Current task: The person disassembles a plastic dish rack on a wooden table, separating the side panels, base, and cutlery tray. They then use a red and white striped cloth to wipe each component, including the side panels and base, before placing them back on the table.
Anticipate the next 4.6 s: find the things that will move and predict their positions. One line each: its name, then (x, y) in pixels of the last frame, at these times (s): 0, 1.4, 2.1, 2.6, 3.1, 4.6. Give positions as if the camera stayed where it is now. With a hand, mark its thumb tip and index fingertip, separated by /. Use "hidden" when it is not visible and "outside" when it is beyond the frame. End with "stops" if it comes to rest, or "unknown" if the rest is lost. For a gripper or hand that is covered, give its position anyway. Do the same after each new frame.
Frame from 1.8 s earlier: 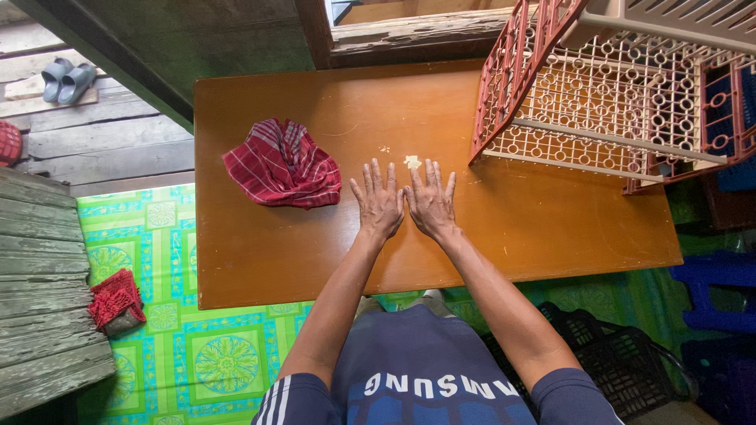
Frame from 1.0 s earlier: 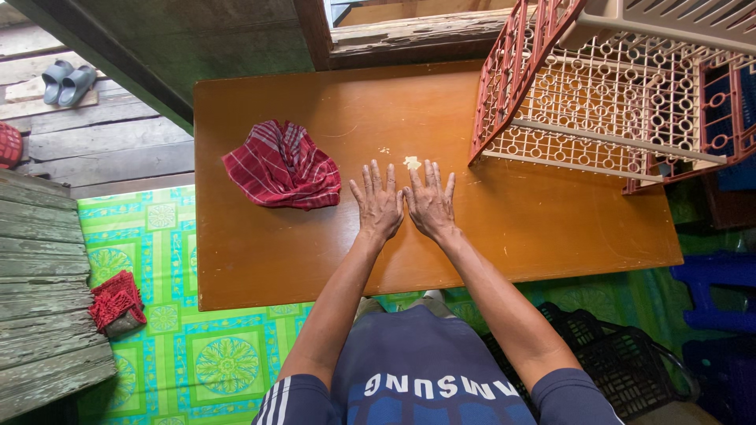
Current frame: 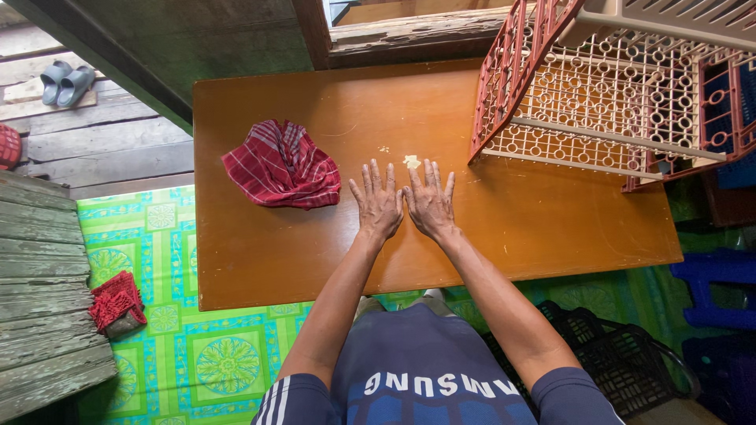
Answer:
red and beige plastic dish rack: (613, 99) (667, 103) (697, 97) (713, 97) (745, 91) (724, 90)
beige plate and cutlery tray: (673, 18) outside outside outside outside outside
left hand: (401, 192)/(388, 165) (518, 153)/(514, 121) (541, 137)/(540, 128) (599, 96)/(607, 43) (670, 28)/outside outside
right hand: (405, 190)/(412, 168) (544, 148)/(549, 135) (693, 45)/(622, 48) (679, 44)/(648, 40) (669, 41)/(632, 40) (658, 12)/(643, 3)

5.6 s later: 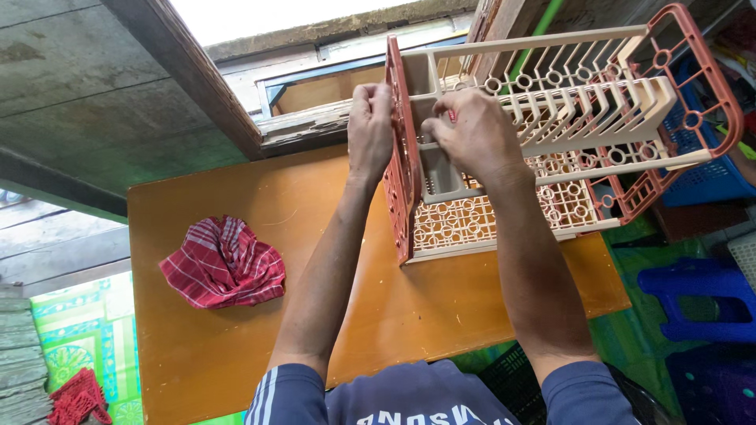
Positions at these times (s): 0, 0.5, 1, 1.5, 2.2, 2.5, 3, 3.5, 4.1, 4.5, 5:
red and beige plastic dish rack: (526, 177) (520, 182) (522, 180) (521, 182) (519, 178) (519, 183) (515, 190) (513, 183) (518, 186) (503, 194) (449, 193)
beige plate and cutlery tray: (543, 116) (540, 119) (539, 119) (538, 119) (539, 115) (538, 123) (523, 141) (526, 135) (522, 134) (516, 141) (458, 142)
left hand: (384, 85)/(391, 92) (410, 82)/(391, 61) (404, 78)/(388, 50) (399, 80)/(384, 46) (378, 52)/(392, 45) (377, 43)/(394, 57) (329, 57)/(348, 77) (354, 108)/(371, 88) (378, 126)/(386, 108) (360, 127)/(376, 123) (300, 143)/(318, 142)
right hand: (429, 130)/(439, 122) (409, 101)/(420, 106) (407, 104)/(424, 111) (408, 104)/(423, 109) (438, 45)/(441, 46) (405, 57)/(422, 66) (387, 100)/(415, 105) (391, 85)/(412, 90) (425, 161)/(440, 141) (410, 185)/(417, 150) (360, 190)/(363, 165)

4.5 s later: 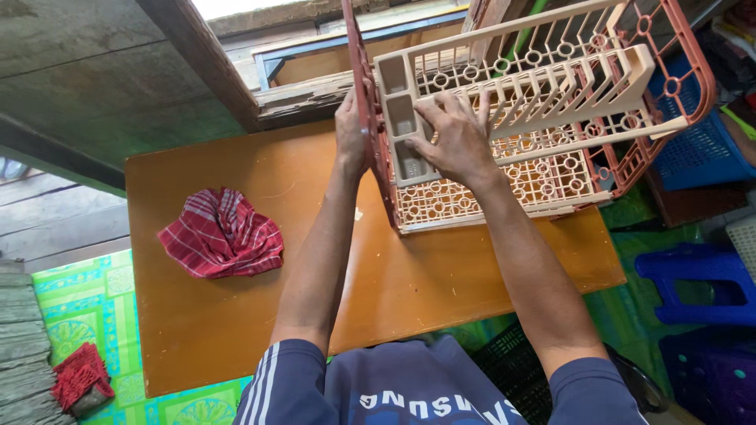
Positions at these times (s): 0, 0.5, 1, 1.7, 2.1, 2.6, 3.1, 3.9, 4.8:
red and beige plastic dish rack: (502, 153) (448, 153) (443, 152) (434, 152) (448, 144) (445, 156) (435, 167) (426, 173) (421, 184)
beige plate and cutlery tray: (517, 97) (459, 98) (442, 91) (436, 92) (447, 87) (443, 95) (433, 123) (433, 126) (425, 141)
left hand: (359, 85)/(376, 82) (299, 101)/(318, 101) (304, 139)/(323, 128) (243, 93)/(265, 89) (424, 105)/(418, 88) (573, 133)/(572, 120) (550, 160)/(542, 158) (531, 186)/(542, 166) (307, 179)/(291, 163)
right hand: (409, 144)/(417, 108) (359, 148)/(362, 122) (371, 179)/(382, 148) (550, 87)/(564, 70) (605, 93)/(593, 80) (623, 107)/(595, 86) (651, 103)/(620, 95) (569, 168)/(534, 175) (516, 194)/(516, 192)

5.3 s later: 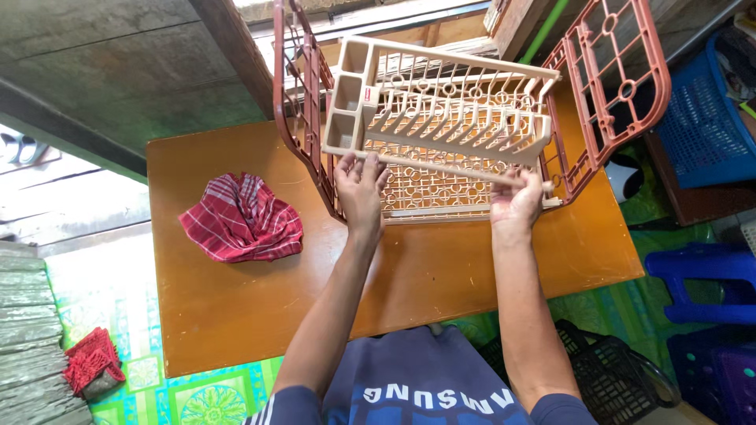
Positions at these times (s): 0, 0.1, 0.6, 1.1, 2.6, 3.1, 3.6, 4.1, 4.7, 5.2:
red and beige plastic dish rack: (437, 159) (437, 159) (437, 159) (437, 159) (433, 156) (437, 155) (438, 147) (447, 142) (493, 135) (508, 129)
beige plate and cutlery tray: (439, 116) (441, 119) (429, 103) (436, 114) (426, 136) (411, 185) (389, 194) (367, 201) (360, 202) (348, 205)
left hand: (368, 156)/(355, 151) (366, 155)/(353, 155) (387, 144)/(369, 142) (362, 154)/(357, 148) (294, 157)/(299, 147) (294, 170)/(304, 149) (328, 227)/(325, 199) (301, 224)/(303, 212) (299, 223)/(306, 221) (300, 225)/(304, 219)
right hand: (527, 171)/(524, 167) (526, 165)/(522, 159) (509, 175)/(503, 167) (513, 178)/(512, 174) (519, 169)/(517, 169) (512, 156)/(505, 159) (480, 136)/(464, 143) (440, 213)/(442, 200) (458, 185)/(467, 182) (438, 188)/(446, 184)

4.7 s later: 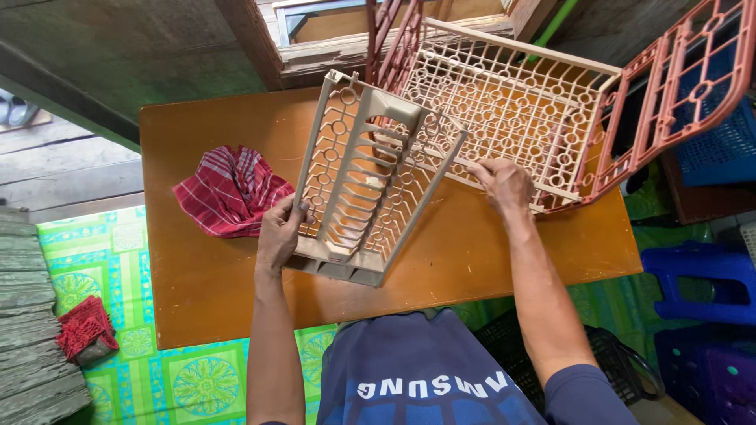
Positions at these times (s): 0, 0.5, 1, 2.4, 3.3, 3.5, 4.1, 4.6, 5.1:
red and beige plastic dish rack: (508, 118) (523, 111) (523, 111) (523, 111) (523, 111) (523, 111) (523, 111) (503, 115) (486, 120)
beige plate and cutlery tray: (369, 183) (354, 185) (345, 155) (260, 179) (248, 182) (243, 186) stops
red and white striped cloth: (232, 192) (232, 192) (219, 186) (222, 183) (395, 200) (389, 207) (401, 220) stops
left hand: (305, 203)/(312, 201) (303, 204)/(308, 198) (279, 195)/(265, 184) (295, 203)/(283, 178) (204, 229)/(196, 223) (206, 232)/(198, 228) (410, 113)/(390, 83) (407, 142)/(402, 135) (390, 169)/(383, 162)
right hand: (471, 169)/(479, 166) (452, 173)/(460, 168) (386, 197)/(392, 182) (293, 167)/(287, 176) (382, 206)/(396, 189) (375, 219)/(387, 204) (514, 153)/(495, 161) (500, 173)/(486, 175) (487, 178)/(472, 184)

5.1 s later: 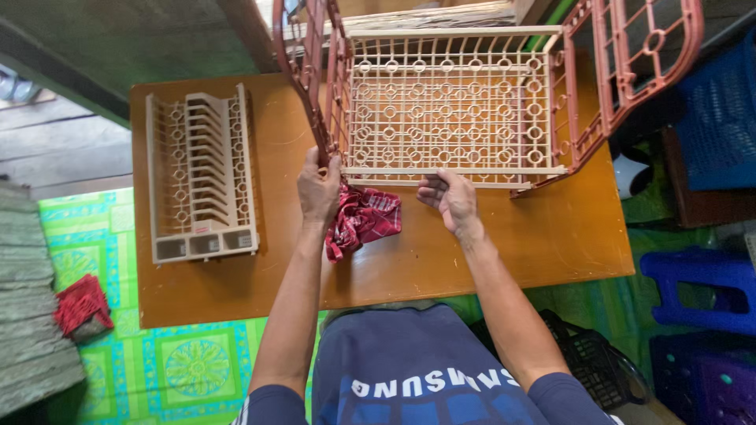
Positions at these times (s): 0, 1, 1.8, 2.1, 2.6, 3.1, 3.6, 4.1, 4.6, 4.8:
red and beige plastic dish rack: (449, 112) (438, 110) (435, 101) (435, 103) (434, 103) (439, 99) (432, 99) (435, 97) (429, 105) (424, 117)
left hand: (335, 157)/(330, 150) (463, 183)/(471, 154) (446, 168)/(459, 164) (446, 163)/(462, 156) (447, 157)/(456, 156) (457, 167)/(458, 155) (469, 165)/(460, 159) (477, 160)/(462, 156) (523, 83)/(529, 52) (542, 65)/(547, 27)
right hand: (441, 170)/(427, 176) (578, 146)/(570, 155) (575, 137)/(566, 138) (579, 135)/(566, 148) (584, 134)/(572, 143) (581, 131)/(566, 145) (576, 133)/(561, 150) (578, 116)/(576, 125) (574, 113)/(581, 96) (569, 129)/(569, 116)

